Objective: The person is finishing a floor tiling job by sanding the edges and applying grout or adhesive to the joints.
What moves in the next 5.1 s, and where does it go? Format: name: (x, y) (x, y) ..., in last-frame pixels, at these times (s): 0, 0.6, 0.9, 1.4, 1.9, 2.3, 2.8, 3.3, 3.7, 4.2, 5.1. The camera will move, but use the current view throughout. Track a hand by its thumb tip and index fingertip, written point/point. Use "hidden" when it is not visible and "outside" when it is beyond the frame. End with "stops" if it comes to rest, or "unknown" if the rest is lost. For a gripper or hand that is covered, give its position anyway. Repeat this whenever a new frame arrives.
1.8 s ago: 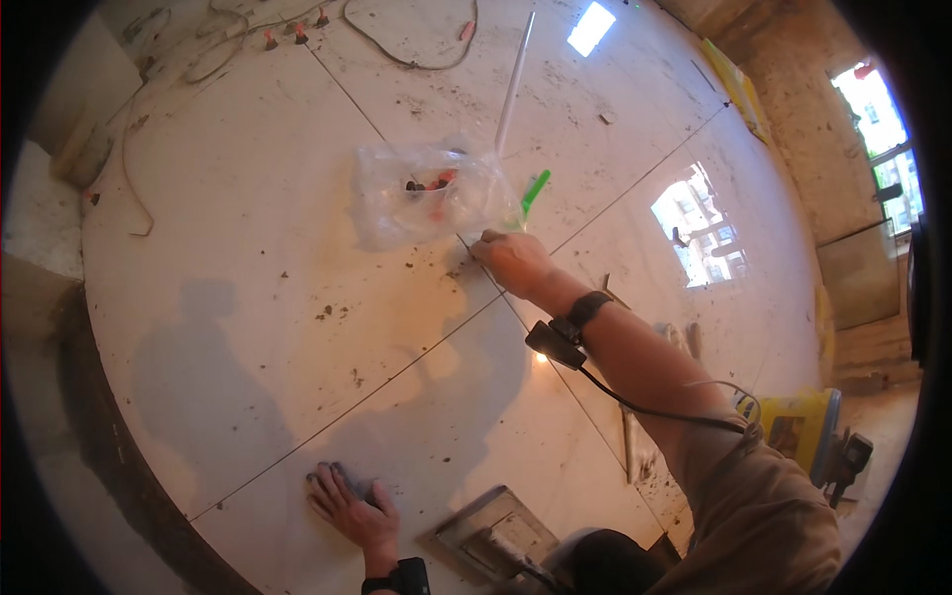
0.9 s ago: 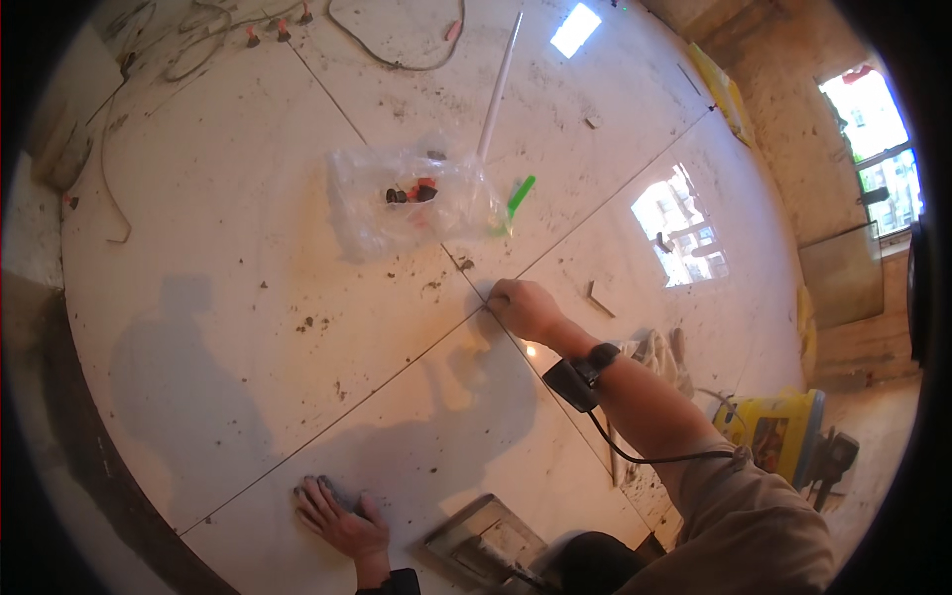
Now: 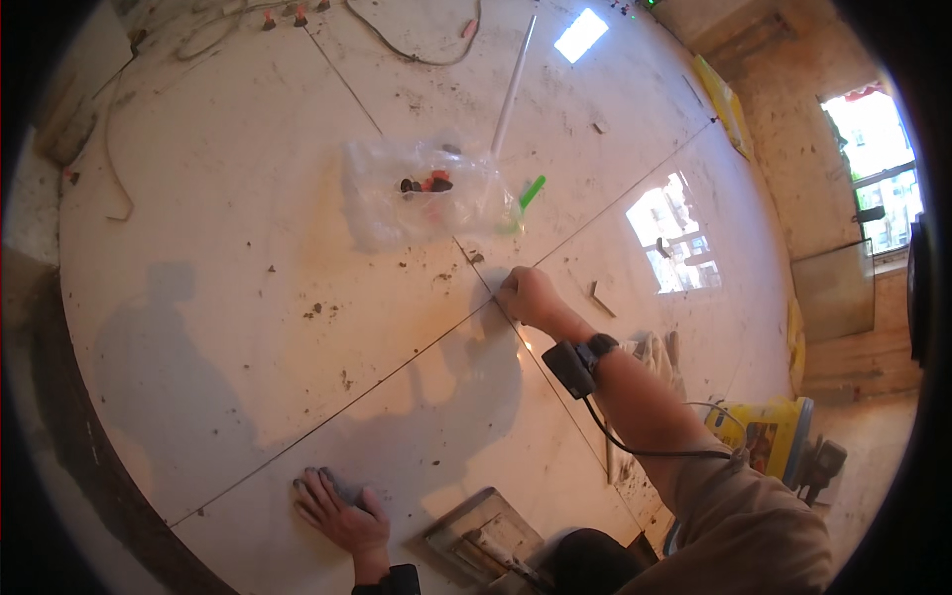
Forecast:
right hand: (498, 290)/(507, 296) (506, 297)/(506, 301) (497, 293)/(509, 308) (494, 294)/(507, 298) (502, 303)/(515, 300) (499, 289)/(509, 303) (497, 301)/(513, 307) (495, 299)/(512, 315) (501, 312)/(509, 316) (501, 302)/(515, 308) (488, 335)/(491, 297)

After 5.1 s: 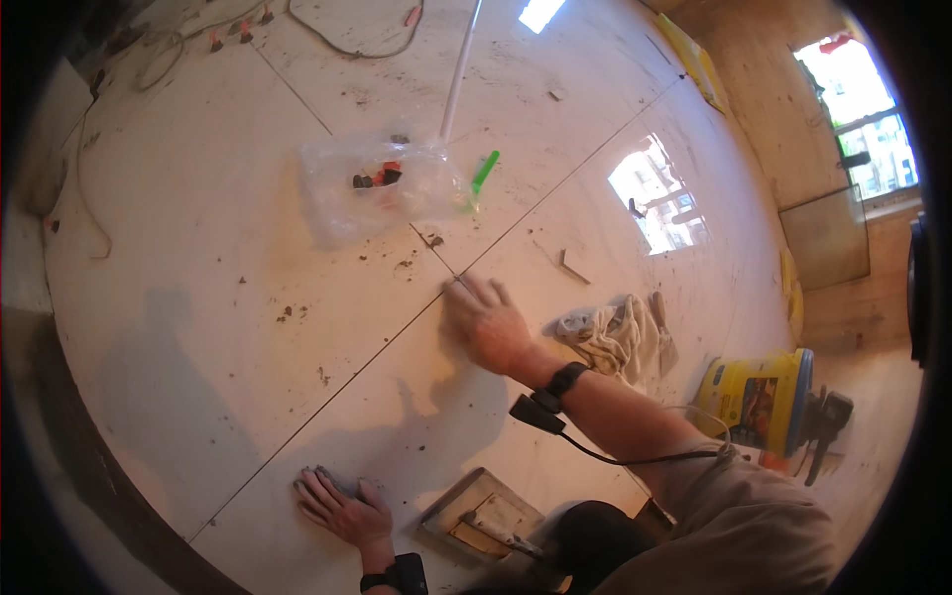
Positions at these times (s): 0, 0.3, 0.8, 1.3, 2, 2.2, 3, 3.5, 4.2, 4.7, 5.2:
small trowel with wooden handle: (662, 330) (662, 330) (662, 330) (614, 387) (791, 393) (789, 388) (529, 365) (481, 356) (450, 347) (450, 345) (438, 344)
left hand: (361, 483)/(315, 473) (361, 479)/(313, 469) (374, 504)/(327, 486) (409, 528)/(352, 505) (426, 524)/(374, 495) (417, 517)/(371, 492) (468, 472)/(411, 463) (477, 372)/(456, 365) (447, 351)/(434, 351) (451, 339)/(438, 340) (441, 334)/(429, 335)
right hand: (460, 318)/(459, 281) (451, 317)/(459, 275) (645, 344)/(653, 327) (632, 363)/(638, 361) (770, 395)/(765, 390) (771, 382)/(772, 374) (516, 381)/(502, 380) (483, 303)/(468, 291) (467, 291)/(463, 286) (444, 278)/(462, 279) (447, 278)/(448, 281)

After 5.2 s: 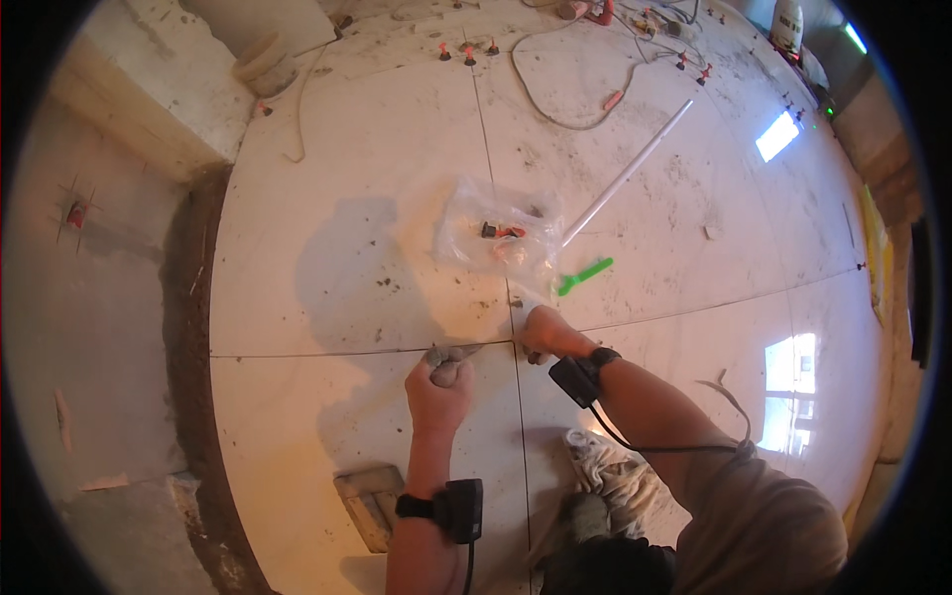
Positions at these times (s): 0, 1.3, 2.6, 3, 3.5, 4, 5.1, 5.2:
right hand: (517, 335)/(519, 339) (521, 336)/(519, 334) (524, 339)/(521, 338) (515, 356)/(512, 352) (508, 342)/(506, 337) (520, 327)/(514, 323) (499, 347)/(499, 346) (502, 344)/(502, 342)

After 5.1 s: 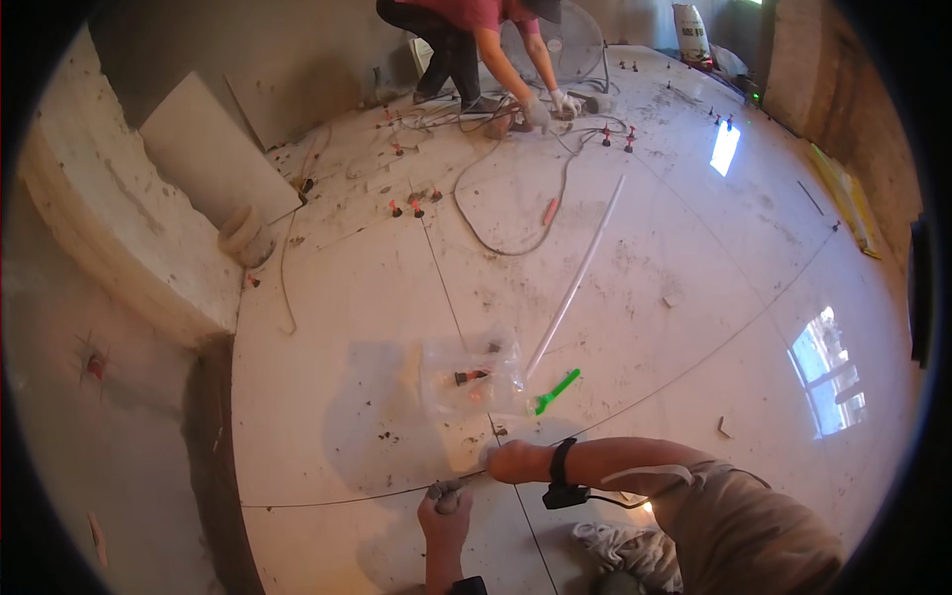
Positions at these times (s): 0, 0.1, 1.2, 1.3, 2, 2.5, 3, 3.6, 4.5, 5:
right hand: (499, 469)/(499, 467) (501, 465)/(501, 463) (533, 493)/(508, 465) (530, 485)/(509, 451) (572, 481)/(551, 467) (523, 453)/(523, 453) (530, 457)/(527, 456) (521, 461)/(521, 457) (526, 472)/(516, 464) (521, 485)/(510, 463)

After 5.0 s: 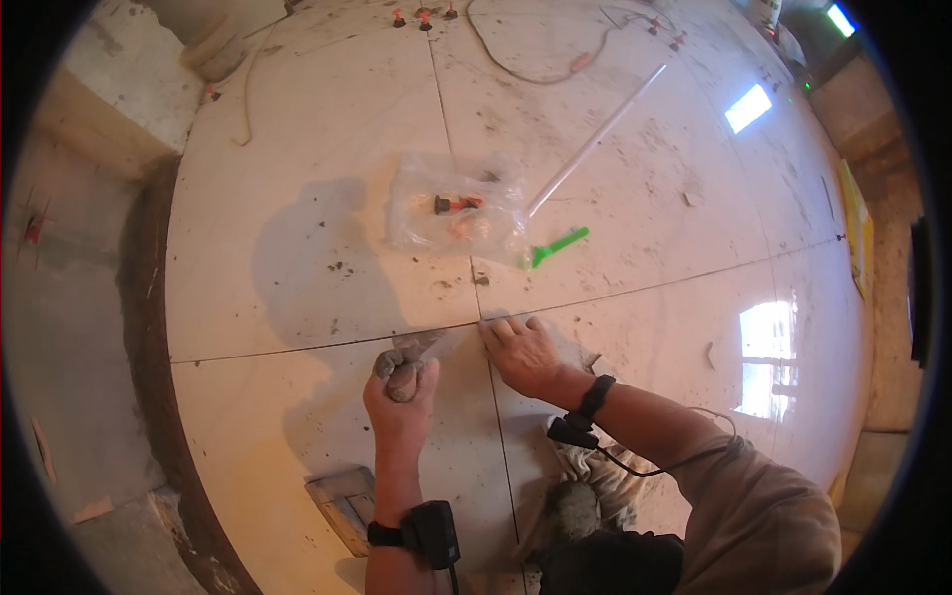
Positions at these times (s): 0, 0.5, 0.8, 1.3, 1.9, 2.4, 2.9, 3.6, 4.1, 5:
right hand: (494, 354)/(486, 324) (497, 351)/(484, 326) (498, 350)/(483, 323) (496, 352)/(482, 323) (506, 354)/(504, 351) (485, 318)/(496, 332) (487, 318)/(494, 322) (484, 313)/(502, 317) (492, 316)/(497, 320) (493, 307)/(494, 304)

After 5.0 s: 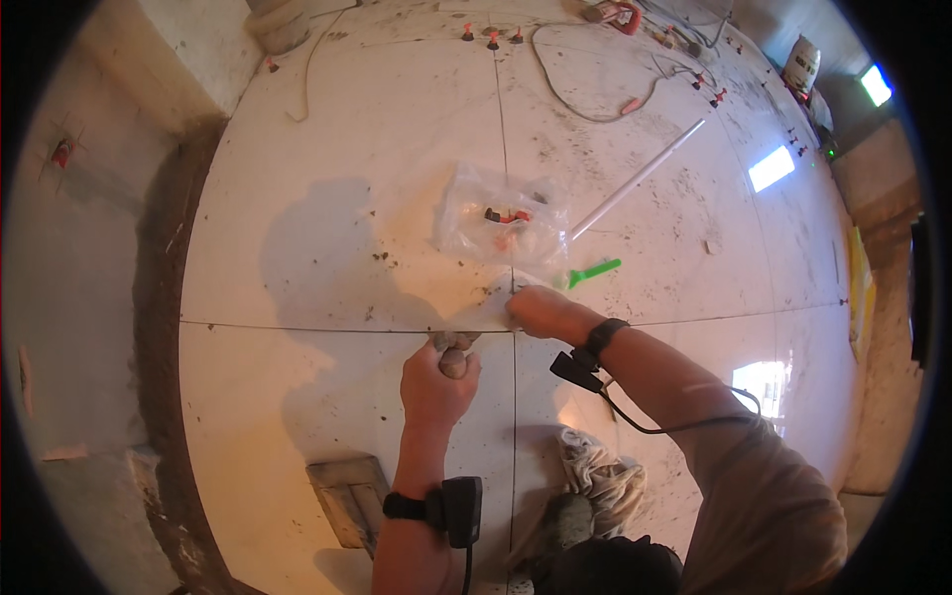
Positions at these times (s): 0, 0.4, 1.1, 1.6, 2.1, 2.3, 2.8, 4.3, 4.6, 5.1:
small trowel with wooden handle: (454, 353) (457, 353) (459, 352) (455, 354) (469, 351) (428, 341) (492, 392) (470, 369) (463, 377) (471, 380)
left hand: (473, 355)/(460, 348) (476, 359)/(461, 349) (476, 351)/(465, 344) (476, 354)/(463, 345) (490, 351)/(473, 341) (460, 337)/(448, 328) (506, 381)/(505, 402) (500, 358)/(497, 351) stops
right hand: (519, 321)/(521, 319) (517, 323)/(521, 317) (524, 325)/(522, 327) (524, 322)/(516, 323) (517, 332)/(513, 330) (526, 329)/(527, 325) (503, 396)/(509, 360) (493, 379)/(498, 354) stops

